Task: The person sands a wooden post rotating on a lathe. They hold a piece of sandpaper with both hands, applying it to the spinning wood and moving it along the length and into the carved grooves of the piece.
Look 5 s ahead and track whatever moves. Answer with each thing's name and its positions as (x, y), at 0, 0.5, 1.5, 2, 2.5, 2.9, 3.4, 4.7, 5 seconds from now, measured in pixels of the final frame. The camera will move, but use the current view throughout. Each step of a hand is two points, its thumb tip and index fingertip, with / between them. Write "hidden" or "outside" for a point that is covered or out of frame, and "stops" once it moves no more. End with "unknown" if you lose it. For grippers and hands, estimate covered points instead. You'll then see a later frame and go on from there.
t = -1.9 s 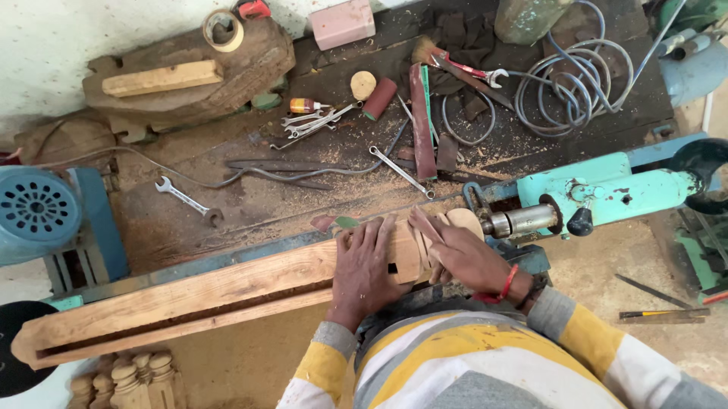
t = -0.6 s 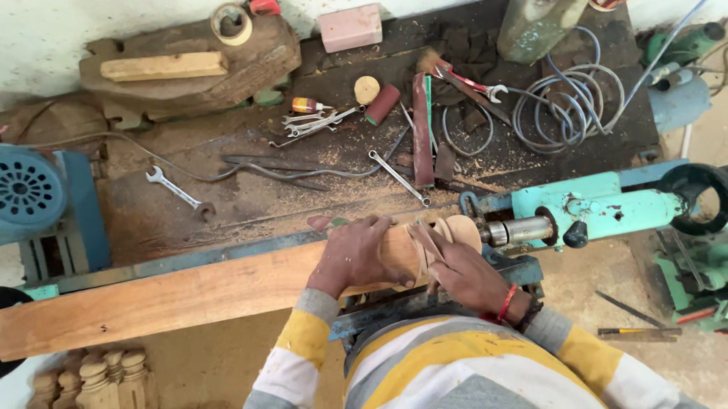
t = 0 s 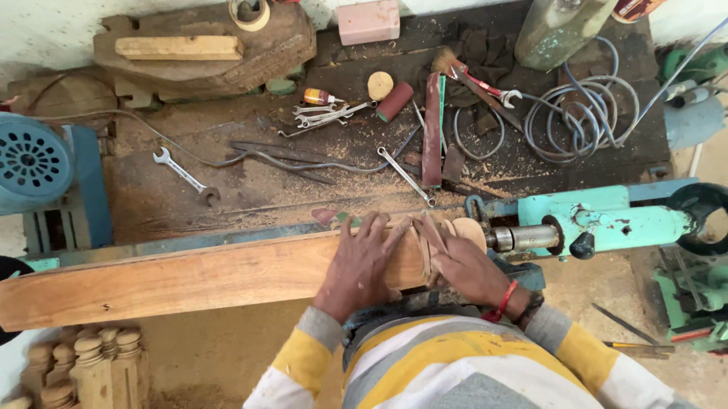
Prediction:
long slotted wooden post with turned end: (239, 273) (233, 271) (226, 266) (226, 281) (226, 275) (227, 259) (224, 259) (222, 286) (240, 277)
folded piece of sandpaper: (432, 232) (449, 234) (440, 227) (426, 240) (431, 231) (445, 230) (426, 231) (454, 208) (424, 225)
left hand: (397, 298)/(408, 215) (394, 260)/(383, 207) (384, 282)/(385, 213) (387, 241)/(384, 228) (399, 253)/(385, 210) (387, 276)/(396, 205) (396, 259)/(378, 212) (420, 253)/(388, 220) (411, 259)/(385, 219)
right hand: (433, 255)/(423, 241) (451, 261)/(437, 207) (441, 251)/(427, 205) (436, 272)/(414, 227) (436, 258)/(425, 208) (448, 259)/(434, 206) (430, 259)/(409, 221) (453, 215)/(455, 206) (420, 231)/(415, 211)

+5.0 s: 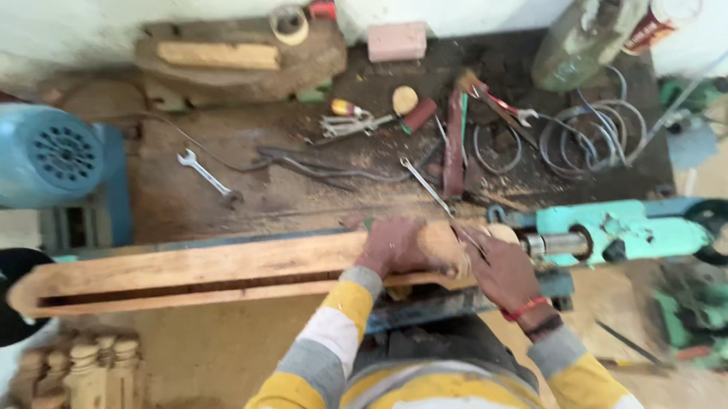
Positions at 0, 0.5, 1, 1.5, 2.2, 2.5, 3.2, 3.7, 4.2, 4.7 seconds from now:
long slotted wooden post with turned end: (271, 267) (262, 260) (267, 246) (249, 286) (219, 260) (228, 256) (228, 250) (229, 251) (220, 256) (225, 261)
folded piece of sandpaper: (469, 241) (463, 244) (462, 242) (455, 245) (438, 246) (440, 250) (444, 242) (439, 237) (440, 258) (438, 241)
left hand: (449, 273)/(421, 229) (444, 278)/(421, 233) (436, 275)/(415, 234) (422, 267)/(388, 242) (397, 269)/(391, 249) (406, 268)/(392, 231) (412, 260)/(389, 231) (407, 260)/(389, 233) (408, 271)/(389, 229) (410, 274)/(389, 240)
right hand: (466, 246)/(459, 226) (463, 257)/(454, 225) (459, 255)/(452, 227) (457, 257)/(446, 233) (433, 261)/(430, 234) (432, 261)/(429, 237) (443, 259)/(440, 238) (437, 242)/(434, 219) (437, 278)/(435, 245) (440, 260)/(436, 231)

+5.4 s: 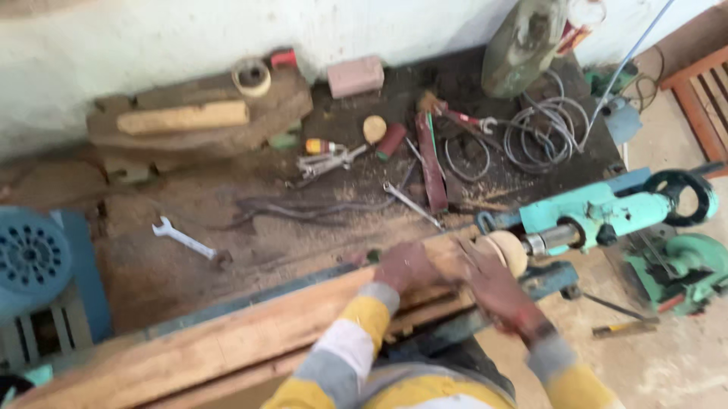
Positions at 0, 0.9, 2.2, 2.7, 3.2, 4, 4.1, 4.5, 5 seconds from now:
long slotted wooden post with turned end: (271, 334) (280, 336) stops
right hand: (467, 268)/(458, 236) (471, 272)/(457, 239) (462, 264)/(460, 253) (473, 279)/(456, 236) (469, 274)/(462, 243) (474, 285)/(466, 244) (477, 285)/(468, 247) (470, 267)/(458, 241) (479, 290)/(467, 254)

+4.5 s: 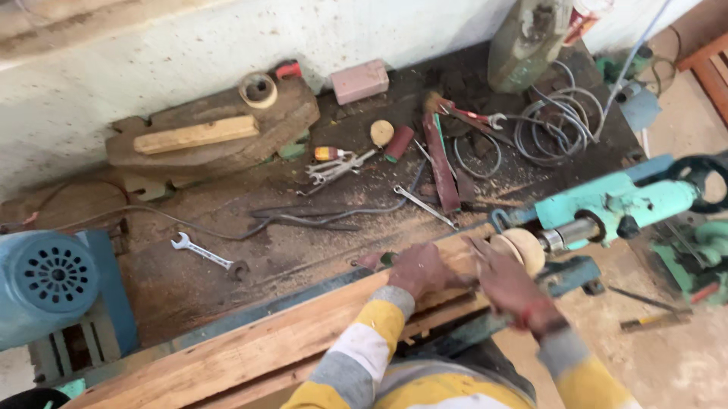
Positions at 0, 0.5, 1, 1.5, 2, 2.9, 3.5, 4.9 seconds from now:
long slotted wooden post with turned end: (298, 334) (295, 338) (297, 332) (291, 338) (286, 334) (280, 339) (284, 345) (288, 335)
folded piece of sandpaper: (477, 250) (480, 261) (475, 250) (479, 261) (474, 245) (486, 263) stops
right hand: (478, 263)/(465, 237) (489, 285)/(475, 249) (483, 267)/(467, 237) (485, 281)/(471, 245) (484, 264)/(467, 237) (493, 286)/(478, 255) (486, 278)/(475, 251) (491, 283)/(478, 252)

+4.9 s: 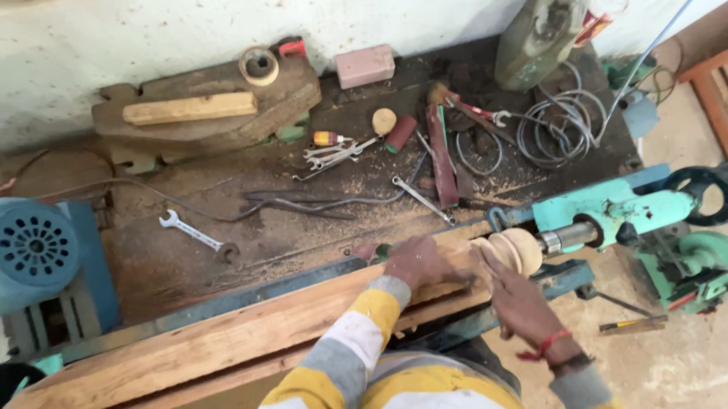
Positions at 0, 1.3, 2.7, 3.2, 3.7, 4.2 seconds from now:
long slotted wooden post with turned end: (284, 323) (285, 330) (291, 331) (286, 329) (291, 338) (288, 326)
left hand: (471, 281)/(433, 249) (474, 290)/(431, 262) (476, 293)/(434, 263) (476, 286)/(434, 268) (475, 294)/(431, 263) (475, 284)/(431, 261)
right hand: (493, 283)/(481, 251) (501, 300)/(481, 265) (499, 296)/(486, 258) (487, 269)/(474, 238) (496, 293)/(482, 260) (483, 264)/(467, 235)

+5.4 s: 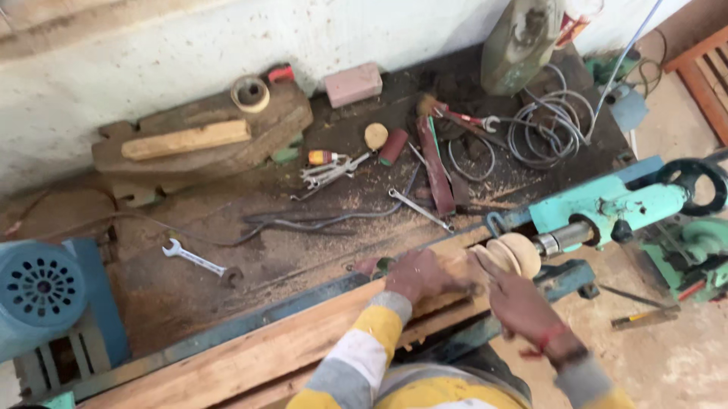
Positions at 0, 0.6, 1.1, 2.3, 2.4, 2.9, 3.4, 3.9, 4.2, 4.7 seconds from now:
long slotted wooden post with turned end: (293, 344) (298, 345) (301, 341) (300, 340) (298, 344) (299, 346) (298, 348) (304, 361) (300, 360) (296, 354)
right hand: (492, 288)/(476, 255) (487, 289)/(471, 249) (476, 270)/(464, 244) (495, 293)/(477, 257) (489, 274)/(467, 238) (492, 280)/(470, 250) (490, 283)/(478, 251) (482, 273)/(462, 247) (479, 274)/(465, 247) (496, 288)/(480, 258)

